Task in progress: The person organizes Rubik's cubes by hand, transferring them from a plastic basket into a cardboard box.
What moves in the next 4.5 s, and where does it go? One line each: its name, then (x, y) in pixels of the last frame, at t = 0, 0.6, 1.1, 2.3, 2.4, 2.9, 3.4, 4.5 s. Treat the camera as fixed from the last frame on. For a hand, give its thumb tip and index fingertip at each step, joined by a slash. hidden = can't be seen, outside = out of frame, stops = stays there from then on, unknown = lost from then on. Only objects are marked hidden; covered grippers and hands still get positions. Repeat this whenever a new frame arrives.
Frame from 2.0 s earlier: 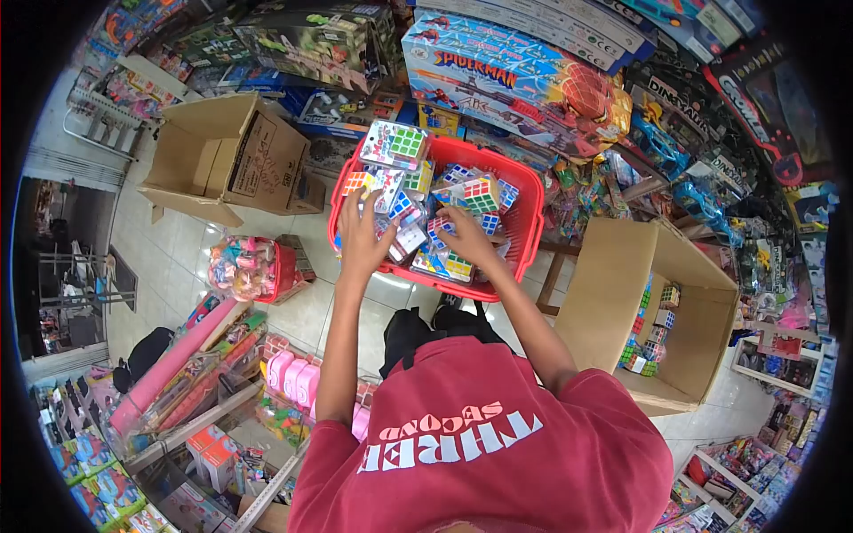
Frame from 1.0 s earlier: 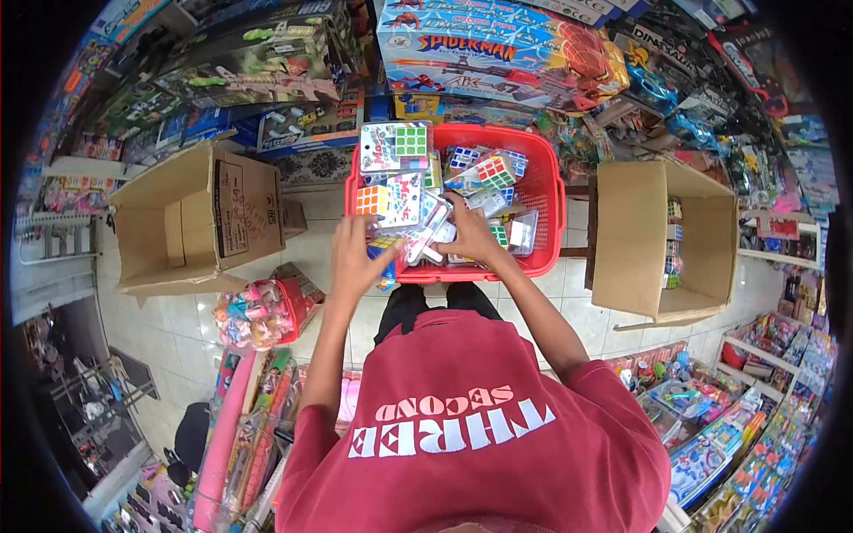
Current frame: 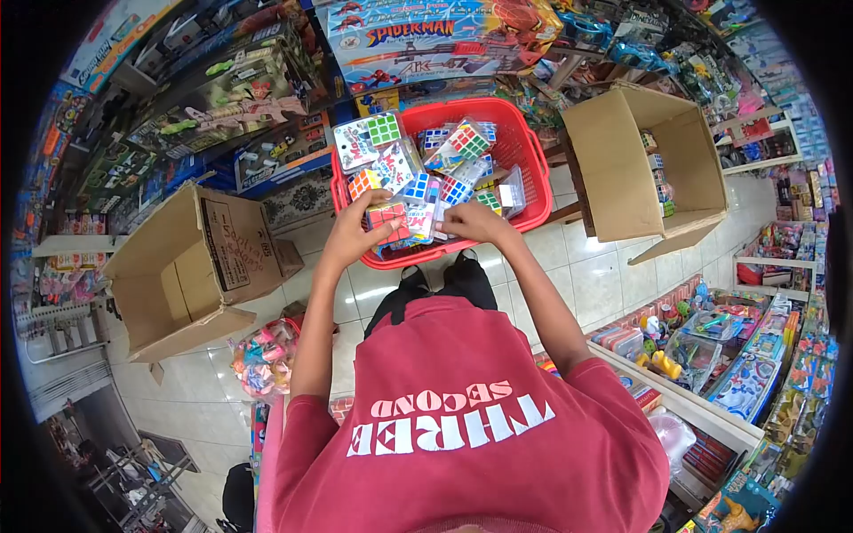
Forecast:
red-faced cube in plastic bag: (388, 223) (369, 225) (368, 223) (364, 207) (367, 209) (363, 211) (359, 189) (330, 190)
blue-faced cube on white card: (418, 205) (411, 198) (446, 185) (464, 171) (464, 171) hidden hidden hidden
orange-faced cube on white card: (378, 175) (378, 175) (378, 175) (392, 175) (399, 172) (436, 148) (404, 160) (404, 160)
left hand: (398, 225)/(388, 198) (377, 227)/(371, 205) (374, 225)/(370, 205) (373, 202)/(362, 189) (373, 204)/(363, 190) (369, 206)/(359, 193) (365, 184)/(355, 171) (331, 183)/(328, 172)
right hand: (440, 230)/(456, 228) (415, 212)/(435, 173) (463, 186)/(472, 159) (408, 194)/(415, 161) (423, 187)/(424, 161) (460, 158)/(465, 149) (422, 133)/(428, 130) (434, 153)/(434, 126)

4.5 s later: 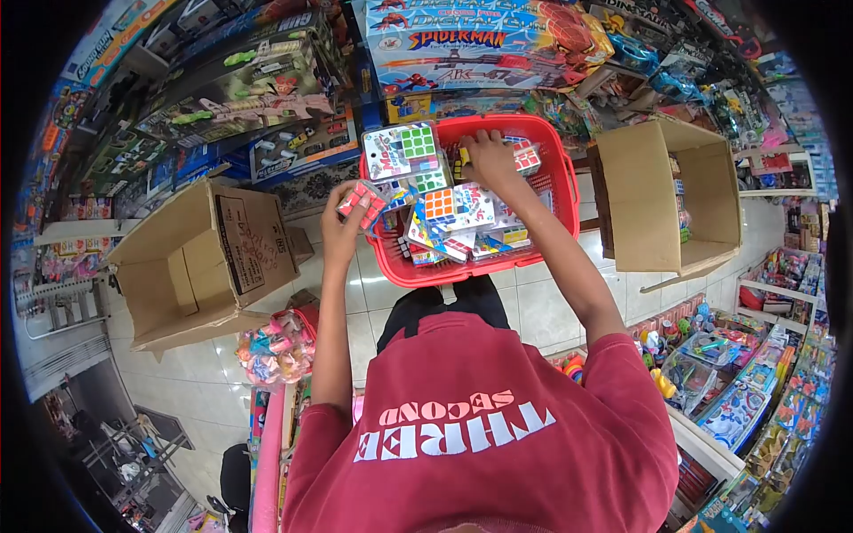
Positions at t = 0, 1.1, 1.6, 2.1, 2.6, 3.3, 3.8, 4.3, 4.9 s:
red-faced cube in plastic bag: (361, 205) (407, 262) (386, 258) (343, 259) (370, 246) (374, 251) (379, 258) (476, 277) (647, 328)
yellow-faced cube in plastic bag: (462, 160) (391, 215) (373, 216) (329, 224) (358, 214) (365, 221) (369, 223) (479, 239) (660, 300)
green-faced black cube in wrapper: hidden hidden hidden hidden hidden (434, 212) (440, 221) (552, 241) (668, 321)
left hand: (364, 199)/(359, 185) (421, 265)/(379, 185) (394, 253)/(362, 205) (346, 252)/(313, 221) (375, 241)/(343, 205) (379, 247)/(351, 211) (381, 253)/(353, 214) (479, 277)/(460, 217) (660, 316)/(659, 285)
right hand: (468, 168)/(470, 139) (408, 220)/(415, 214) (394, 219)/(397, 212) (407, 260)/(399, 239) (429, 252)/(423, 230) (441, 257)/(430, 228) (451, 243)/(455, 205) (557, 253)/(571, 220) (662, 337)/(679, 306)

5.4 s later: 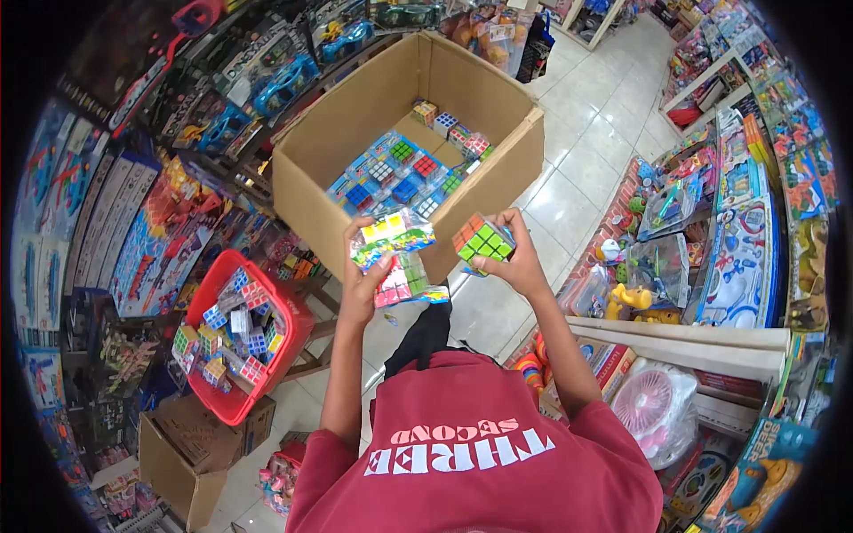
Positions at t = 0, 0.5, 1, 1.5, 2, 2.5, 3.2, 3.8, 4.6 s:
red-faced cube in plastic bag: (401, 278) (397, 145) (389, 122) (414, 135) (409, 130) (412, 131) (415, 135) stops
yellow-faced cube in plastic bag: (389, 235) (392, 117) (380, 104) (403, 123) (397, 120) (399, 123) hidden hidden hidden
green-faced black cube in wrapper: (482, 241) (494, 108) (420, 97) (418, 120) (410, 122) (409, 115) (411, 119) (408, 115) (409, 104)
left hand: (389, 256)/(370, 219) (397, 123)/(380, 110) (389, 106)/(375, 101) (413, 125)/(399, 119) (407, 120)/(393, 117) (409, 122)/(398, 121) (412, 125)/(401, 122) (412, 125)/(403, 125) (420, 126)/(408, 123)
right hand: (473, 260)/(498, 232) (492, 106)/(509, 101) (416, 96)/(418, 88) (403, 119)/(408, 111) (400, 108)/(404, 111) (400, 111)/(408, 114) (422, 123)/(414, 107) (422, 113)/(414, 110) (418, 111)/(407, 105)

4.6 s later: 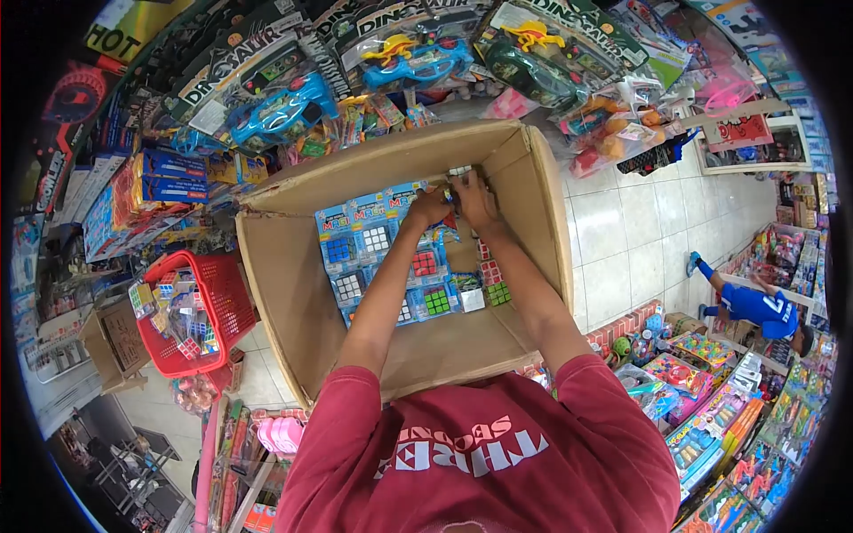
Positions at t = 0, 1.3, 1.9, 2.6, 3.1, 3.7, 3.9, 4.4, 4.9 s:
red-faced cube in plastic bag: (445, 220) (444, 210) (438, 235) (438, 275) (436, 284) (430, 283) (431, 283) (432, 277) (431, 261)
yellow-faced cube in plastic bag: hidden (438, 191) (441, 213) (446, 247) (455, 263) (462, 276) (462, 272) (465, 281) (460, 266)
left hand: (454, 209)/(448, 187) (448, 199)/(440, 184) (438, 224)/(438, 201) (445, 260)/(437, 228) (447, 275)/(434, 251) (439, 274)/(430, 256) (440, 274)/(430, 256) (440, 266)/(433, 256) (433, 249)/(428, 242)
right hand: (463, 192)/(455, 177) (464, 207)/(465, 200) (472, 282)/(484, 279) (443, 256)/(446, 242) (458, 266)/(466, 252) (463, 276)/(457, 258) (462, 272)/(455, 256) (465, 280)/(457, 264) (455, 248)/(454, 248)

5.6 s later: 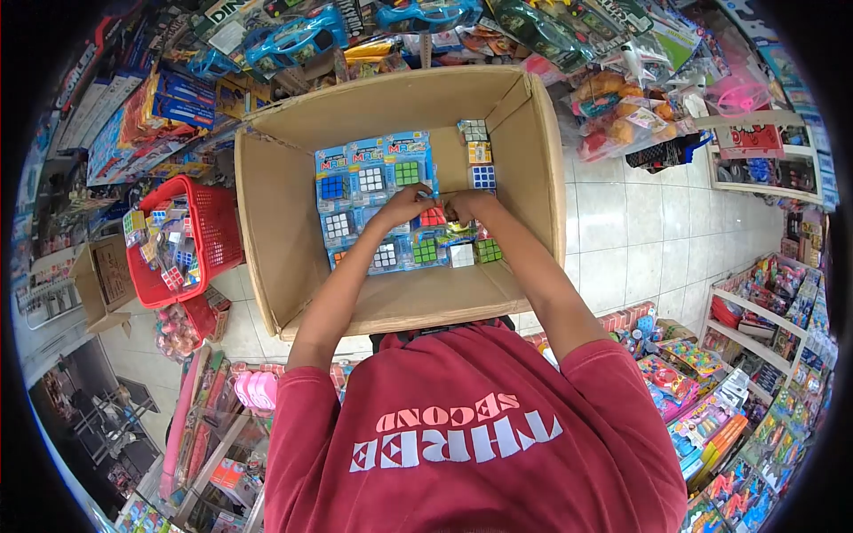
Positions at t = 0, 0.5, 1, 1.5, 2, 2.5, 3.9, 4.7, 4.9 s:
red-faced cube in plastic bag: (432, 216) (447, 190) (461, 209) (461, 213) (460, 214) (457, 212) (450, 211) stops
left hand: (438, 204)/(430, 197) (457, 196)/(449, 175) (459, 220)/(462, 197) (448, 214)/(459, 195) (425, 211)/(426, 194) (427, 218)/(428, 196) (308, 374)/(309, 371) (134, 300)/(133, 293) (136, 280)/(135, 272)
right hand: (467, 227)/(453, 218) (462, 197)/(465, 197) (468, 207)/(468, 205) (465, 209)/(466, 197) (450, 213)/(451, 197) (448, 215)/(450, 200) (323, 301)/(329, 299) (146, 287)/(144, 275) (152, 271)/(152, 248)

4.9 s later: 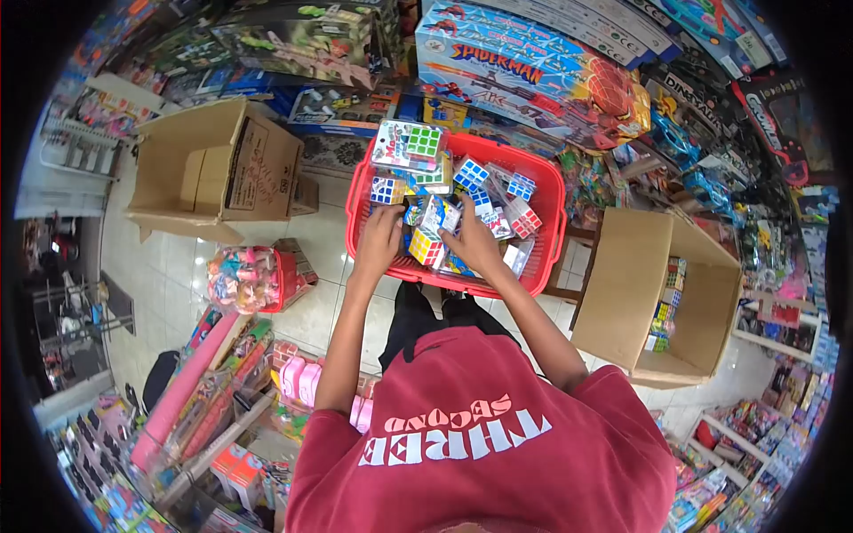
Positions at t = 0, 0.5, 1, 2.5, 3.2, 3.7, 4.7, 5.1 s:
yellow-and-orange cube on blue-white card: (432, 235) (460, 232) (454, 233) hidden hidden hidden hidden hidden
white-faced cube in labelled bag: hidden hidden (418, 220) (342, 182) (520, 282) (618, 396) (714, 352) (719, 326)
red-and-white cube in plastic bag: hidden hidden hidden (386, 198) (548, 312) (629, 420) (712, 365) (720, 338)
left hand: (399, 223)/(401, 209) (410, 227)/(414, 203) (412, 229)/(409, 218) (338, 182)/(344, 176) (527, 292)/(530, 270) (618, 418)/(624, 392) (716, 369)/(713, 355) (723, 341)/(718, 323)
right hand: (446, 232)/(464, 204) (478, 227)/(496, 200) (475, 241)/(484, 225) (383, 219)/(391, 186) (541, 324)/(560, 295) (627, 428)/(637, 408) (719, 364)/(717, 349) (723, 336)/(722, 326)

